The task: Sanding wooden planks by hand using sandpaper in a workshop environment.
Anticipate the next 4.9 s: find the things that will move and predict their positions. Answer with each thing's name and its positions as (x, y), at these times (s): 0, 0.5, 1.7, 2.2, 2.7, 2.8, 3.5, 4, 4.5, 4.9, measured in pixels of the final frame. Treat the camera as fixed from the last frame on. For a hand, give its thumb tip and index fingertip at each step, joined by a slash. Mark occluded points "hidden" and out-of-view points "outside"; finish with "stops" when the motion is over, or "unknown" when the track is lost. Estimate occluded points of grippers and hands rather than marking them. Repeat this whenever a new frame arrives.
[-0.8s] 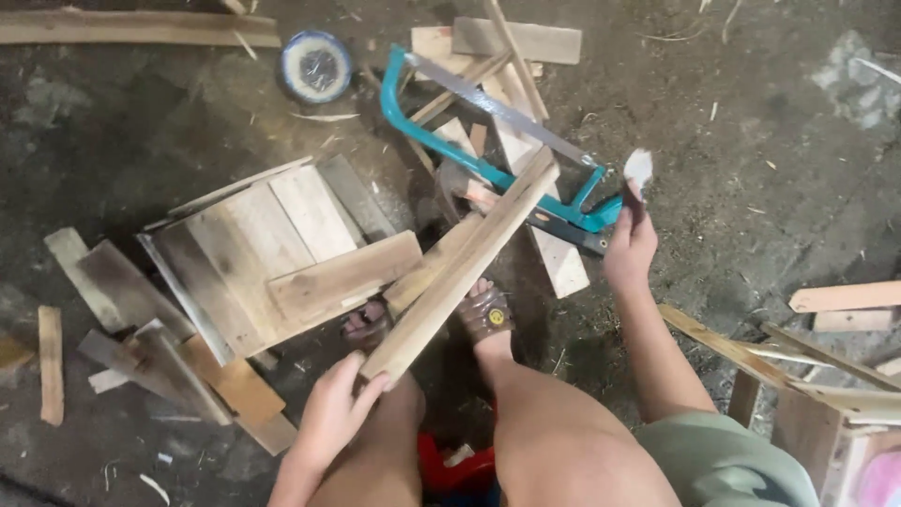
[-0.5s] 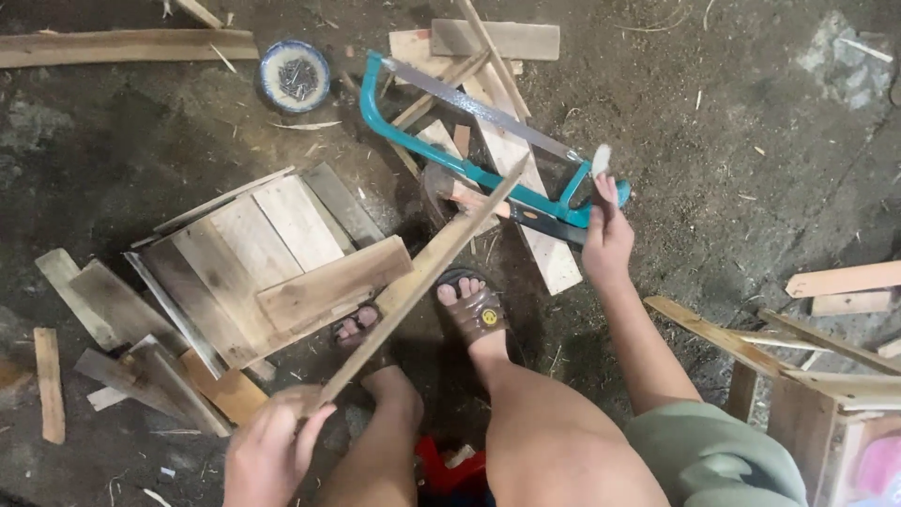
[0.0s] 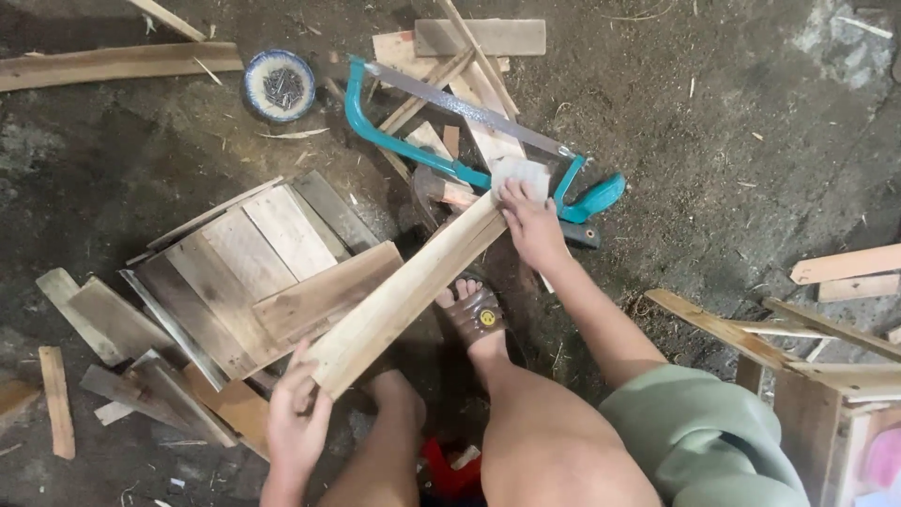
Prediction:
long pale wooden plank: (420, 284) (428, 277) (447, 274) (443, 278) (444, 277) (447, 274) (439, 274) (443, 278) (459, 288) (465, 301)
grey-white piece of sandpaper: (520, 182) (465, 240) (482, 236) (440, 301) (408, 326) (434, 268) (396, 295) (431, 265) (461, 240) (510, 229)
left hand: (327, 389)/(317, 363) (332, 371)/(339, 360) (363, 376)/(363, 358) (364, 379)/(365, 355) (372, 383)/(377, 369) (376, 386)/(380, 367) (372, 389)/(371, 361) (374, 393)/(375, 363) (368, 402)/(375, 374) (352, 405)/(376, 377)
right hand: (513, 209)/(504, 187) (462, 285)/(443, 269) (470, 249)/(469, 276) (458, 320)/(441, 324) (419, 339)/(411, 339) (434, 291)/(431, 288) (413, 338)/(396, 337) (451, 313)/(420, 304) (475, 286)/(444, 283) (512, 260)/(494, 258)

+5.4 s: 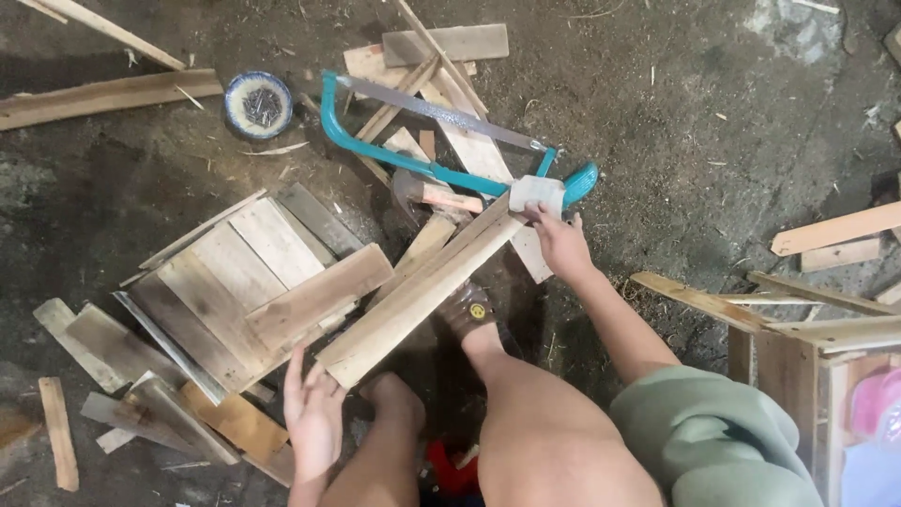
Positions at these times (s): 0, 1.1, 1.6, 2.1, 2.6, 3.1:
long pale wooden plank: (429, 286) (439, 283) (440, 280) (441, 280) (435, 290) (429, 311)
grey-white piece of sandpaper: (536, 197) (515, 208) (500, 214) (495, 225) (437, 290) (551, 206)
left hand: (324, 374)/(303, 337) (347, 373)/(354, 367) (355, 377)/(343, 357) (357, 375)/(341, 357) (357, 376)/(358, 373) (355, 389)/(355, 388)
right hand: (537, 225)/(528, 207) (507, 235)/(492, 231) (490, 235)/(487, 251) (496, 259)/(505, 251) (471, 302)/(450, 313) (551, 234)/(543, 214)

